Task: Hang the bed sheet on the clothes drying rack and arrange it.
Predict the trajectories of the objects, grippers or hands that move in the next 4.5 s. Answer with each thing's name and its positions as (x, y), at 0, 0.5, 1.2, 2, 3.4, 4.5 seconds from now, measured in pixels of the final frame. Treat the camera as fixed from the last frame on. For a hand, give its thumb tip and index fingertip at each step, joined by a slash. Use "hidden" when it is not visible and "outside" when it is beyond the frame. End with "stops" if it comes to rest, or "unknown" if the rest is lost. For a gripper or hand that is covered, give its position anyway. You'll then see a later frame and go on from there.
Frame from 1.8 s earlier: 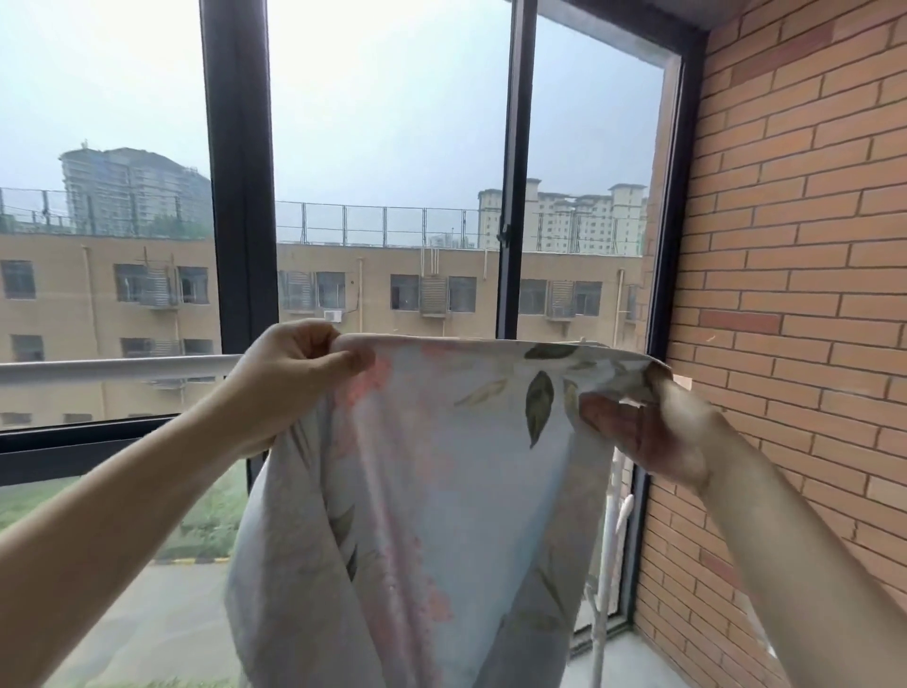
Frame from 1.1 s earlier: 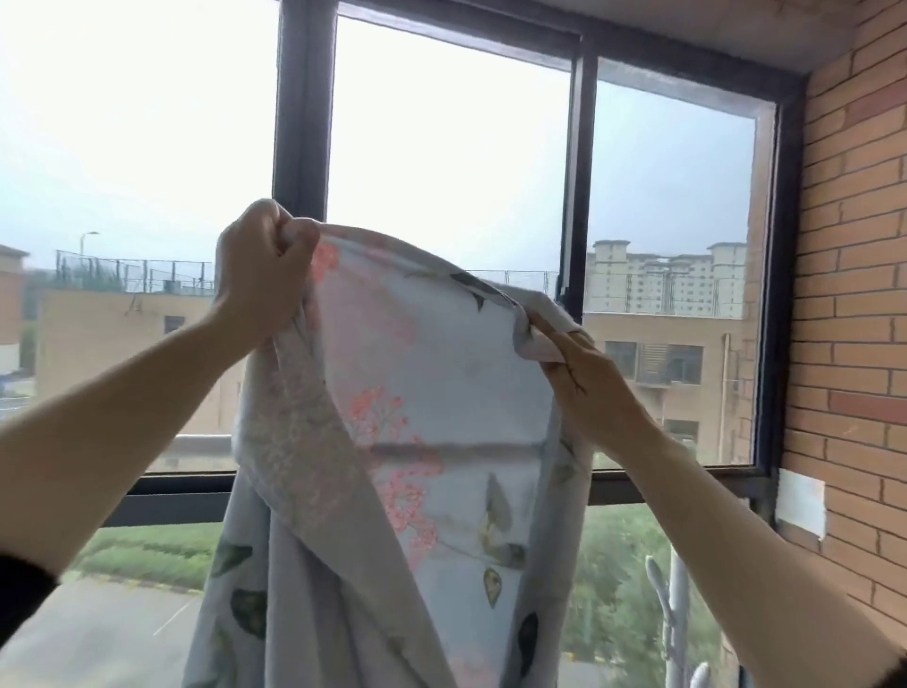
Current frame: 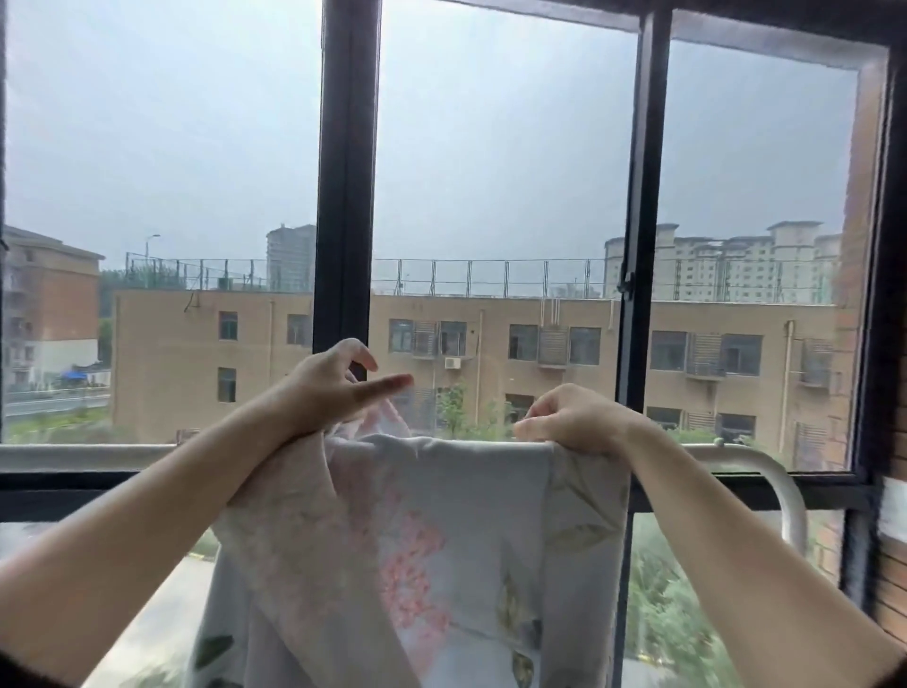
floral bed sheet: (425, 560) (442, 592) (417, 628) (421, 666) (503, 593) (494, 623)
left hand: (413, 384)/(381, 378) (452, 464)/(375, 447) (440, 470)/(358, 448) (441, 465)/(366, 461) (558, 454)/(480, 450) (559, 448)/(555, 442)
right hand: (513, 430)/(524, 438) (546, 386)/(551, 398) (510, 604)/(590, 553) outside (599, 409)/(611, 405) (615, 482)/(636, 424)

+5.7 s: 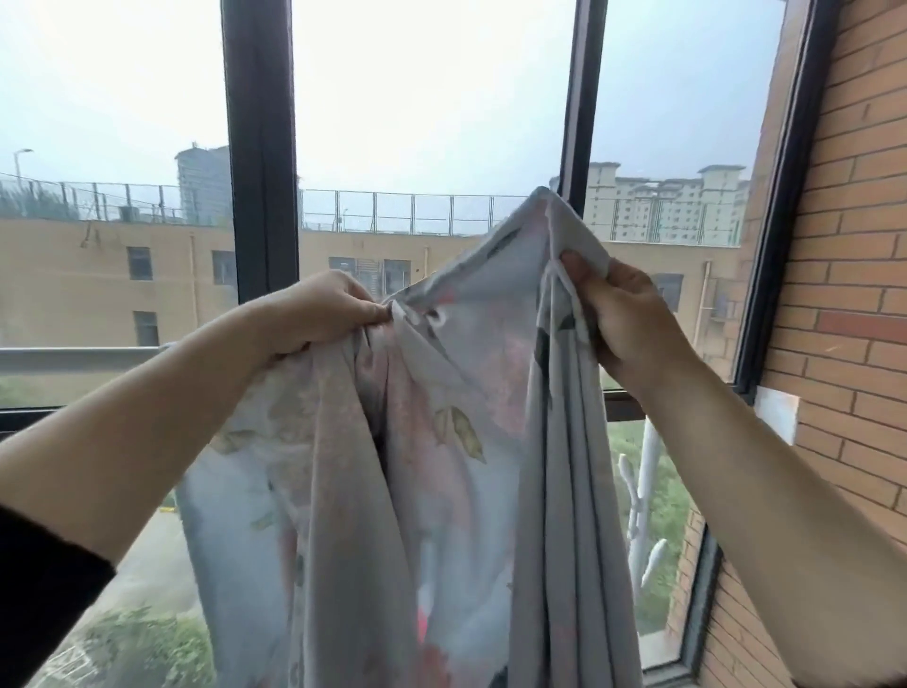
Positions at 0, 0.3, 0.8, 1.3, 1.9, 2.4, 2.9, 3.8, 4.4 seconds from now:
floral bed sheet: (418, 475) (389, 461) (375, 464) (393, 460) (355, 471) (366, 462) (370, 491) (386, 531) (375, 492)
left hand: (399, 309)/(391, 333) (357, 306)/(341, 333) (372, 312)/(357, 331) (425, 327)/(380, 317) (361, 243)/(347, 251) (380, 327)/(363, 334) (423, 285)/(383, 277) (399, 514)/(363, 525) (315, 260)/(308, 290)
right hand: (560, 256)/(552, 277) (499, 267)/(495, 276) (535, 276)/(521, 258) (541, 282)/(527, 268) (502, 344)/(502, 354) (477, 320)/(508, 356) (468, 330)/(523, 356) (477, 324)/(502, 356) (488, 323)/(528, 369)

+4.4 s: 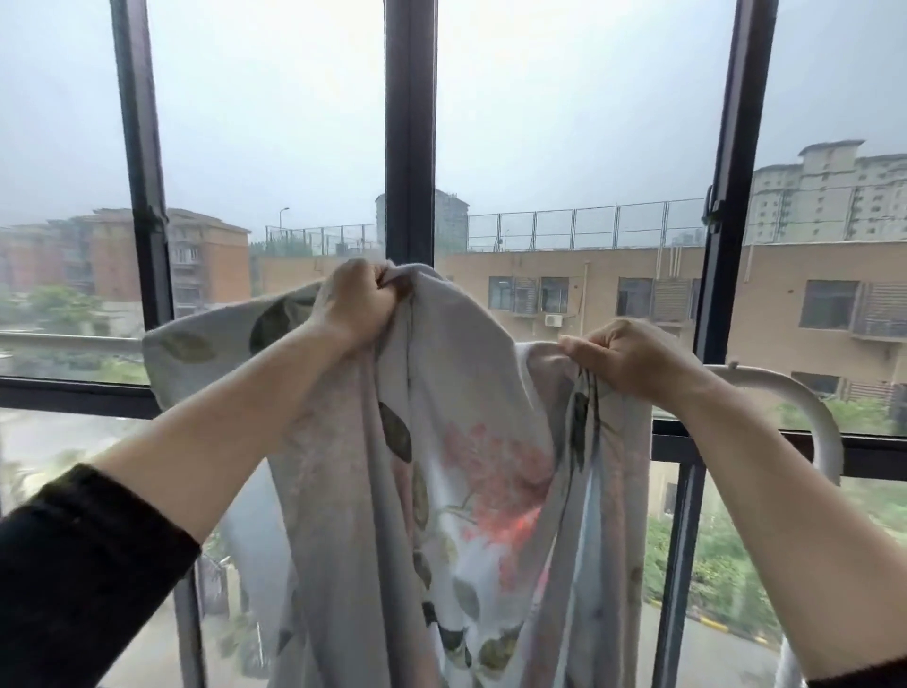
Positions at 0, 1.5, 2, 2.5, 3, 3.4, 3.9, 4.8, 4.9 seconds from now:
floral bed sheet: (432, 482) (413, 519) (449, 512) (446, 496) (443, 482) (421, 473) (407, 476) (444, 523) (445, 519)
left hand: (403, 280)/(392, 304) (278, 449)/(195, 429) (396, 512)/(364, 477) (324, 368)/(335, 380) (417, 301)/(395, 330) (388, 324)/(392, 344) (325, 302)/(302, 310) (381, 586)/(365, 560) (377, 592)/(367, 576)
right hand: (558, 337)/(599, 386) (528, 320)/(542, 337) (525, 318)/(541, 336) (533, 322)/(545, 349) (560, 343)/(556, 336) (419, 330)/(482, 368) (409, 340)/(465, 370) (406, 342)/(442, 367) (406, 342)/(441, 369)

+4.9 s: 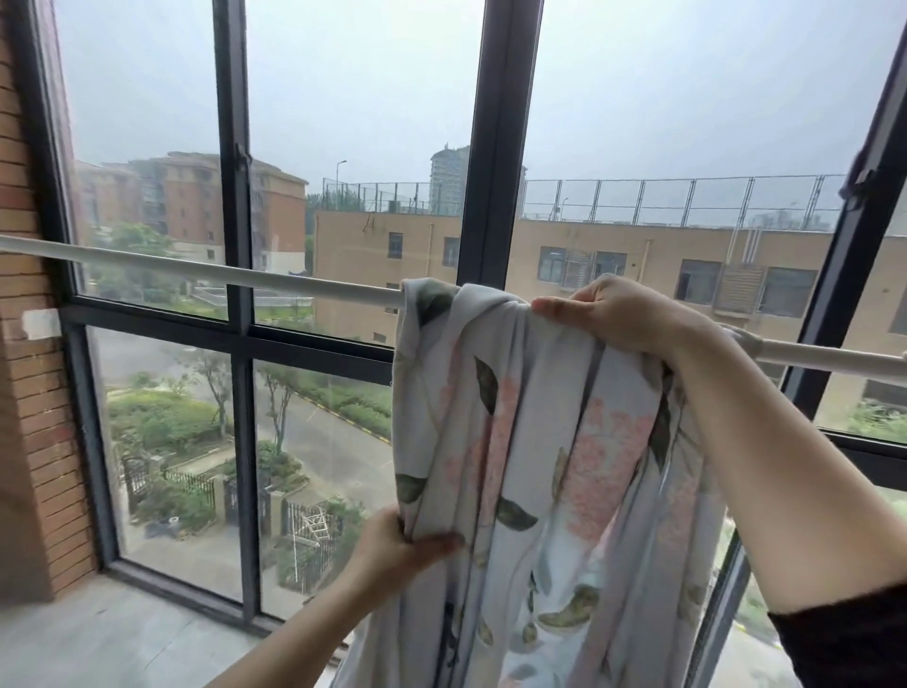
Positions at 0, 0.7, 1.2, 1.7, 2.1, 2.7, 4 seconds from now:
floral bed sheet: (546, 489) (476, 424) (492, 442) (462, 439) (447, 450) (484, 476) (444, 419)
left hand: (465, 550)/(451, 532) (377, 193)/(376, 222) (429, 246)/(403, 281) (410, 229)/(399, 276) (317, 368)/(302, 355) (388, 505)/(367, 495) (370, 251)/(342, 270)
right hand: (533, 298)/(548, 333) (608, 312)/(618, 334) (568, 272)/(576, 270) (433, 308)/(413, 286) (437, 309)/(416, 286) (433, 310)/(416, 292) (503, 288)/(500, 293)

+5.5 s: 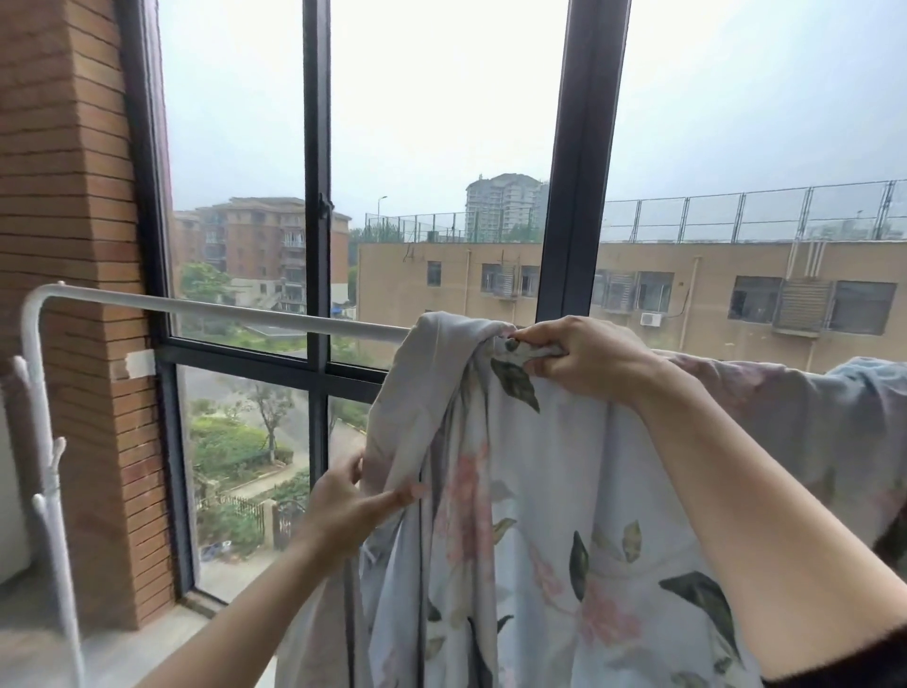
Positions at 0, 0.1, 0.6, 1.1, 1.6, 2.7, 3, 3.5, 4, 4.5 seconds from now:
floral bed sheet: (567, 511) (566, 509) (557, 516) (451, 466) (506, 475) (452, 481) (465, 484) (461, 490) (358, 448) (430, 455)
left hand: (429, 492)/(400, 462) (441, 515)/(415, 487) (428, 530)/(424, 531) (323, 299)/(339, 310) (416, 309)/(399, 306) (337, 428)/(318, 383) (372, 500)/(355, 470) (339, 508)/(339, 525) (250, 282)/(263, 295) (368, 280)/(340, 279)
right hand: (522, 358)/(502, 329) (520, 358)/(499, 330) (520, 364)/(501, 337) (527, 344)/(538, 361) (589, 333)/(596, 357) (432, 336)/(422, 337) (434, 337)/(423, 334) (428, 336)/(413, 332) (446, 324)/(447, 344) (473, 327)/(492, 363)

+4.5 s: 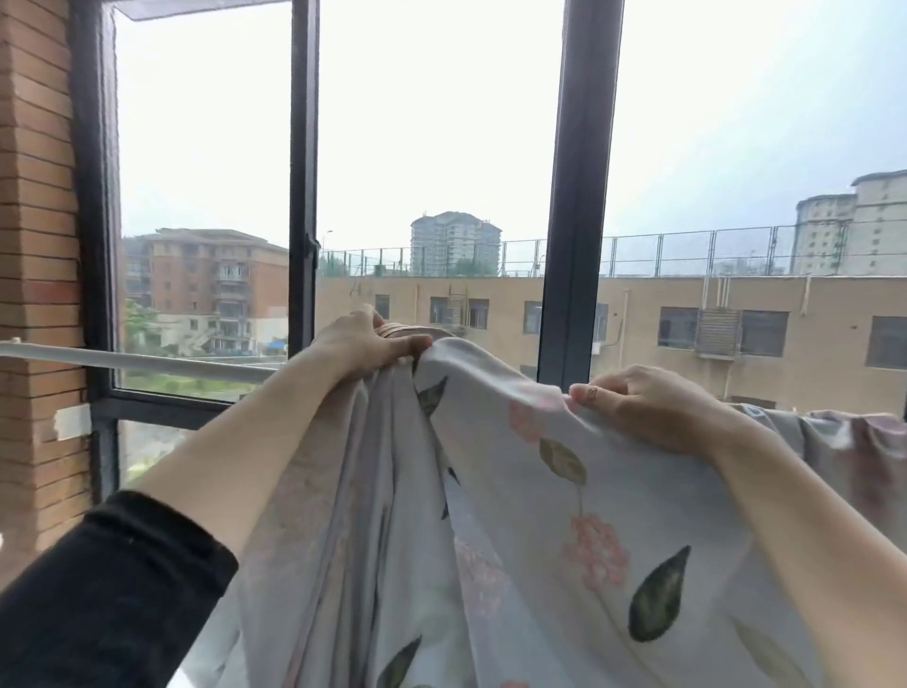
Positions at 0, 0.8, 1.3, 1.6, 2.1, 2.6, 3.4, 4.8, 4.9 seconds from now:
floral bed sheet: (524, 532) (460, 524) (452, 538) (456, 532) (382, 501) (422, 484) (329, 483) (313, 502) (315, 495)
left hand: (432, 335)/(389, 333) (374, 330)/(364, 353) (364, 506)/(340, 505) (358, 532)/(349, 542) (268, 326)/(250, 344) (353, 323)/(313, 354) (210, 385)/(196, 374) (150, 391)/(165, 405) (154, 339)/(157, 356)
right hand: (567, 387)/(582, 423) (430, 396)/(428, 384) (422, 399)/(420, 386) (432, 399)/(432, 386) (489, 349)/(494, 377) (482, 350)/(497, 359) (319, 370)/(346, 392) (313, 380)/(377, 342) (329, 334)/(386, 350)

